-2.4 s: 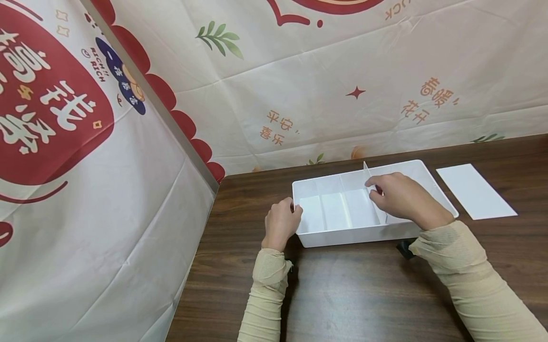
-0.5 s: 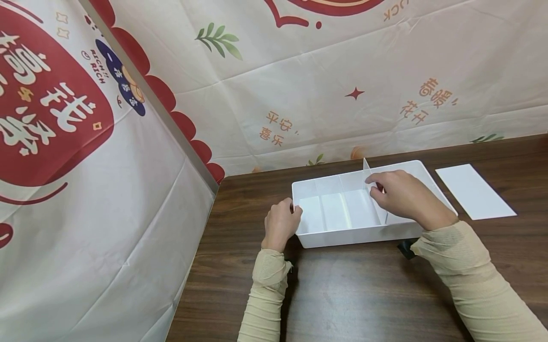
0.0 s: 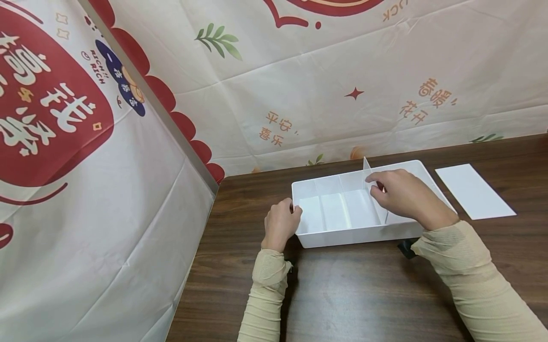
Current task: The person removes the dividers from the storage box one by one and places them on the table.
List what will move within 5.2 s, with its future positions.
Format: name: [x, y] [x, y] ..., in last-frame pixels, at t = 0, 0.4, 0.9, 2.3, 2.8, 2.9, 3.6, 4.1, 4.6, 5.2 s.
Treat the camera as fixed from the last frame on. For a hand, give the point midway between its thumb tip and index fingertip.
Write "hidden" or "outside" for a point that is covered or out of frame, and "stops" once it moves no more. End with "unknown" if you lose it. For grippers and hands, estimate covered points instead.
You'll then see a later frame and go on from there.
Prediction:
white plastic divider: [376, 192] [376, 191] [377, 189] [385, 183] [392, 178] [394, 177] [409, 171] [428, 168] [456, 166] [492, 165]
right hand: [378, 185] [378, 184] [380, 183] [393, 175] [403, 170] [404, 169] [422, 163] [441, 160] [469, 157] [509, 156]

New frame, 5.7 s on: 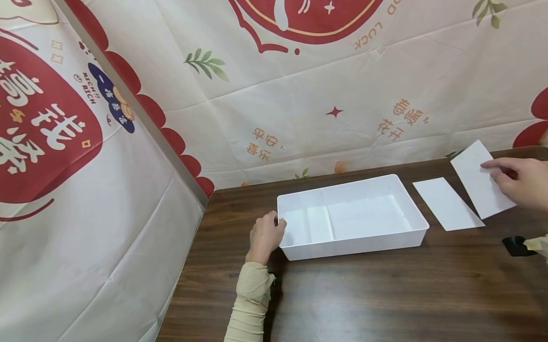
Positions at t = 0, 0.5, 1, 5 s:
white plastic divider: [482, 180] [494, 179] [501, 182] hidden
right hand: [499, 168] [511, 166] [515, 168] unknown

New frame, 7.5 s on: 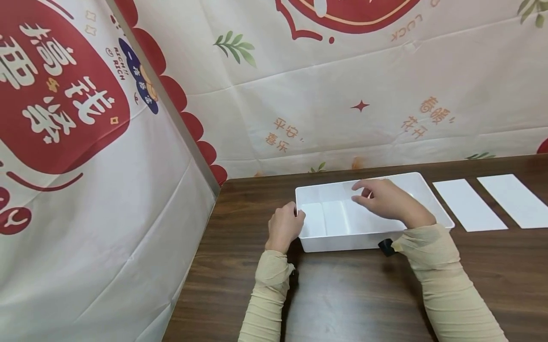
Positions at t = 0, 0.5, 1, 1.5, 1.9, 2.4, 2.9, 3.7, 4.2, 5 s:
right hand: [361, 195] [349, 205] [348, 212] [352, 213] [353, 213] [354, 213] [355, 213] [355, 212] [354, 210] [355, 208]

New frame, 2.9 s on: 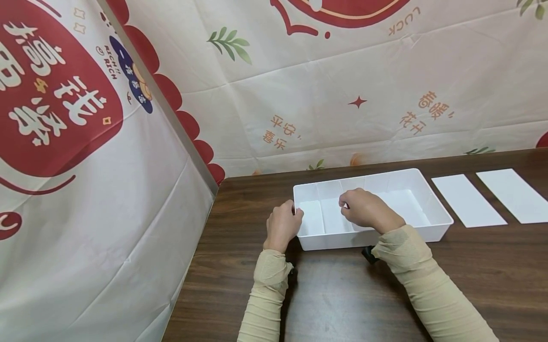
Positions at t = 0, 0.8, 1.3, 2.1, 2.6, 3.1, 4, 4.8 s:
right hand: [353, 211] [353, 210] [352, 208] [353, 206] [346, 206] [350, 205] [349, 202] [354, 200]

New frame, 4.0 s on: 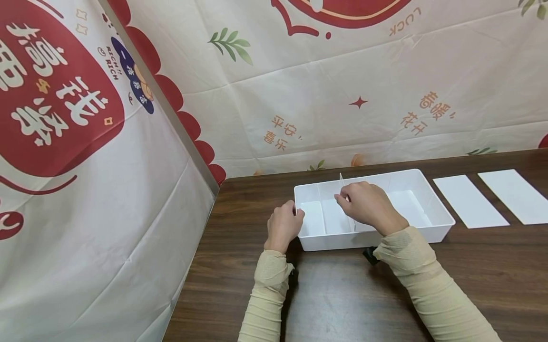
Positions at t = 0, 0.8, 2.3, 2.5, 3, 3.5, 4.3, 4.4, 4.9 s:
white plastic divider: [348, 202] [349, 201] [351, 200] [352, 199] [357, 192] [357, 192] [385, 192] [389, 193] [416, 193]
right hand: [350, 202] [354, 200] [356, 197] [357, 196] [364, 186] [365, 186] [395, 186] [400, 185] [425, 187]

